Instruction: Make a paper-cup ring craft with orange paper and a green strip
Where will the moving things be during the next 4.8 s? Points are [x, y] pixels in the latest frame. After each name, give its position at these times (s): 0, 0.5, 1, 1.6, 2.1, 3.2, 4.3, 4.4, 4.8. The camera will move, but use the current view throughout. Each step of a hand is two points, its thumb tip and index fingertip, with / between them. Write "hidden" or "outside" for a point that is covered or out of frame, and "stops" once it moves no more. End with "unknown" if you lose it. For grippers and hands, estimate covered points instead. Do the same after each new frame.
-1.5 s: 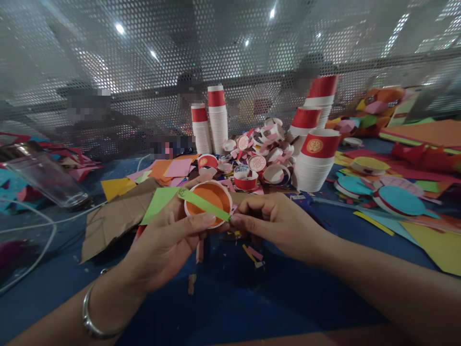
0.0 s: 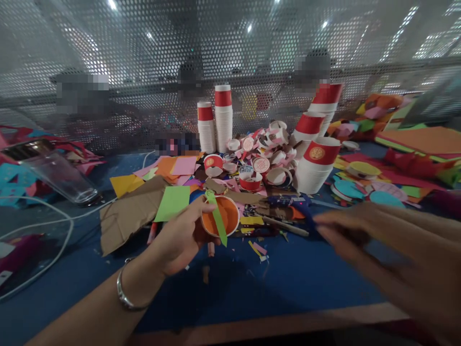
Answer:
paper-cup ring with orange paper and green strip: [220, 216] [224, 218] [230, 225] [232, 228] [230, 229] [230, 229] [225, 217] stops
dark blue hot glue gun: [303, 210] [303, 202] [337, 194] [321, 185] [285, 172] [289, 181] [303, 209] [304, 211] [301, 208]
left hand: [218, 206]/[216, 209] [227, 206]/[226, 212] [233, 216]/[235, 219] [243, 224]/[236, 221] [239, 222]/[232, 226] [231, 220]/[233, 221] [217, 218]/[234, 207] stops
right hand: [332, 249]/[327, 238] [305, 210]/[310, 214] [344, 203]/[344, 211] [313, 206]/[334, 224] [284, 203]/[297, 219] [283, 216]/[308, 234] [295, 246]/[283, 229] [295, 248]/[282, 231] [293, 245]/[288, 224]

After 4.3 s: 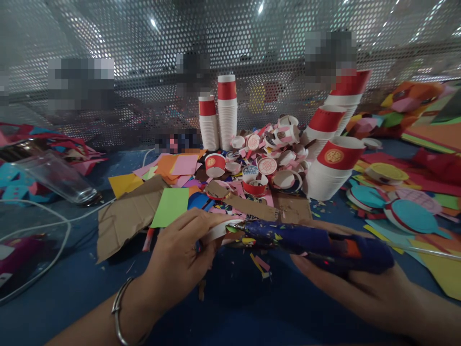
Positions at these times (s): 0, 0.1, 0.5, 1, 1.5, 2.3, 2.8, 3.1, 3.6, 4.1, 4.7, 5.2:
paper-cup ring with orange paper and green strip: [224, 232] [224, 232] [224, 232] [223, 232] [222, 233] [223, 232] [222, 232] [222, 232] [222, 240] [232, 256] [243, 281] [246, 283]
dark blue hot glue gun: [321, 245] [322, 248] [320, 255] [322, 258] [322, 259] [320, 259] [319, 257] [319, 257] [312, 237] [305, 217] [276, 223] [275, 224]
left hand: [215, 232]/[234, 220] [215, 232]/[235, 220] [217, 235]/[234, 221] [219, 234]/[233, 224] [219, 233]/[232, 227] [218, 232]/[229, 228] [217, 232]/[231, 227] [214, 232]/[231, 228] [215, 234]/[224, 236] [228, 244]/[233, 250] [247, 266]/[244, 276] [256, 266]/[244, 279]
right hand: [304, 268]/[291, 248] [304, 270]/[289, 250] [302, 269]/[297, 247] [301, 270]/[295, 245] [307, 265]/[298, 243] [305, 266]/[295, 238] stops

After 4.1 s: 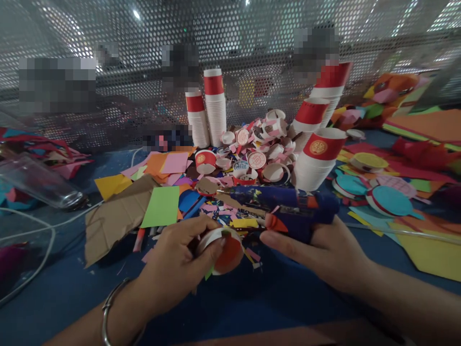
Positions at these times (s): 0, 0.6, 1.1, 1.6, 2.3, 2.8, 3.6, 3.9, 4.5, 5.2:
paper-cup ring with orange paper and green strip: [222, 251] [231, 275] [234, 275] [233, 259] [206, 204] [202, 200] stops
dark blue hot glue gun: [288, 208] [262, 215] [261, 217] [281, 205] [276, 227] [279, 229] [276, 230] [276, 231] [278, 231] [278, 237]
left hand: [218, 240]/[222, 245] [236, 259]/[233, 269] [244, 259]/[233, 273] [237, 242]/[232, 257] [197, 200]/[203, 200] [193, 199]/[200, 199] [195, 200]/[199, 200] [199, 199]/[201, 199] [195, 200]/[199, 201] [192, 196]/[202, 198]
right hand: [260, 230]/[270, 242] [239, 240]/[251, 251] [238, 244]/[231, 229] [255, 218]/[267, 237] [260, 243]/[262, 256] [260, 243]/[261, 256] [260, 242]/[261, 257] [260, 245]/[264, 261] [263, 247]/[254, 250] [264, 244]/[263, 241]

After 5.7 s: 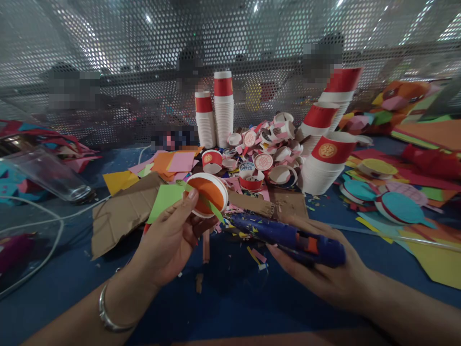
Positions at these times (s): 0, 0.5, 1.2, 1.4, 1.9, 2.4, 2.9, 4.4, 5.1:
paper-cup ring with orange paper and green strip: [207, 195] [206, 195] [205, 195] [206, 195] [205, 196] [197, 190] [205, 195] [224, 209] [225, 206]
dark blue hot glue gun: [289, 239] [291, 242] [293, 244] [293, 244] [293, 244] [300, 226] [313, 197] [324, 212] [324, 212]
left hand: [199, 189]/[206, 193] [199, 186]/[206, 200] [201, 187]/[205, 194] [203, 188]/[205, 192] [202, 188]/[203, 193] [193, 185]/[195, 188] [200, 190]/[205, 188] [215, 200]/[224, 204] [221, 200]/[225, 203]
right hand: [274, 240]/[279, 250] [276, 244]/[285, 257] [282, 247]/[287, 257] [279, 247]/[287, 257] [280, 244]/[289, 257] [279, 233]/[278, 235] [291, 201]/[312, 225] [241, 224]/[233, 219] [246, 227]/[238, 226]

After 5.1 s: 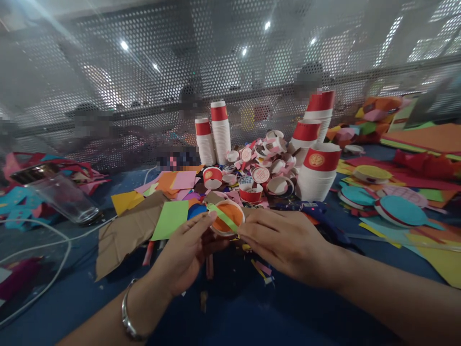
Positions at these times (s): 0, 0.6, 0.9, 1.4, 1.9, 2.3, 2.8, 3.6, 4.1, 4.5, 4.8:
paper-cup ring with orange paper and green strip: [226, 217] [226, 209] [228, 210] [230, 212] [229, 214] [229, 215] [229, 214] [225, 207] [237, 227] stops
left hand: [223, 212]/[226, 215] [223, 213]/[223, 215] [226, 213]/[226, 215] [229, 215]/[227, 220] [221, 212]/[222, 216] [220, 214]/[223, 216] [217, 211]/[222, 217] [227, 219]/[219, 218] [225, 219]/[219, 204] [240, 237]/[241, 235] [238, 235]/[237, 242]
right hand: [247, 237]/[240, 237] [253, 215]/[251, 213] [248, 220]/[248, 208] [247, 222]/[246, 206] [247, 224]/[245, 205] [248, 225]/[244, 206] [248, 226]/[244, 205] [252, 215]/[252, 203] [261, 202]/[263, 203] [243, 225]/[243, 232] [242, 233]/[239, 242]

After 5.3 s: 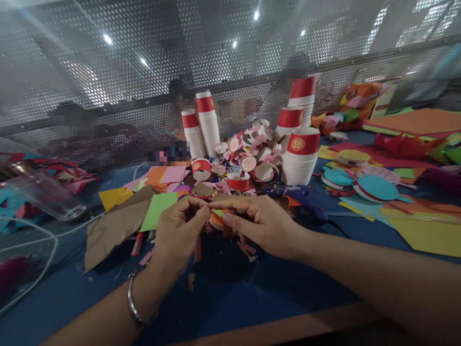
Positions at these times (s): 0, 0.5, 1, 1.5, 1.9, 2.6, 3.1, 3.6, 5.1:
paper-cup ring with orange paper and green strip: [220, 219] [223, 217] [219, 210] [218, 204] [215, 209] [215, 214] [214, 214] [216, 210] [222, 216]
left hand: [210, 206]/[208, 213] [212, 214]/[201, 229] [207, 208]/[201, 227] [202, 200]/[199, 205] [216, 203]/[208, 203] [217, 207]/[211, 205] [216, 210]/[210, 208] [209, 206]/[208, 208] [220, 209]/[223, 214]
right hand: [221, 217]/[203, 213] [235, 205]/[230, 208] [232, 203]/[231, 204] [229, 200]/[231, 201] [228, 203]/[229, 204] [226, 207]/[227, 208] [226, 206]/[226, 207] [227, 201]/[227, 203] [225, 204]/[218, 215]

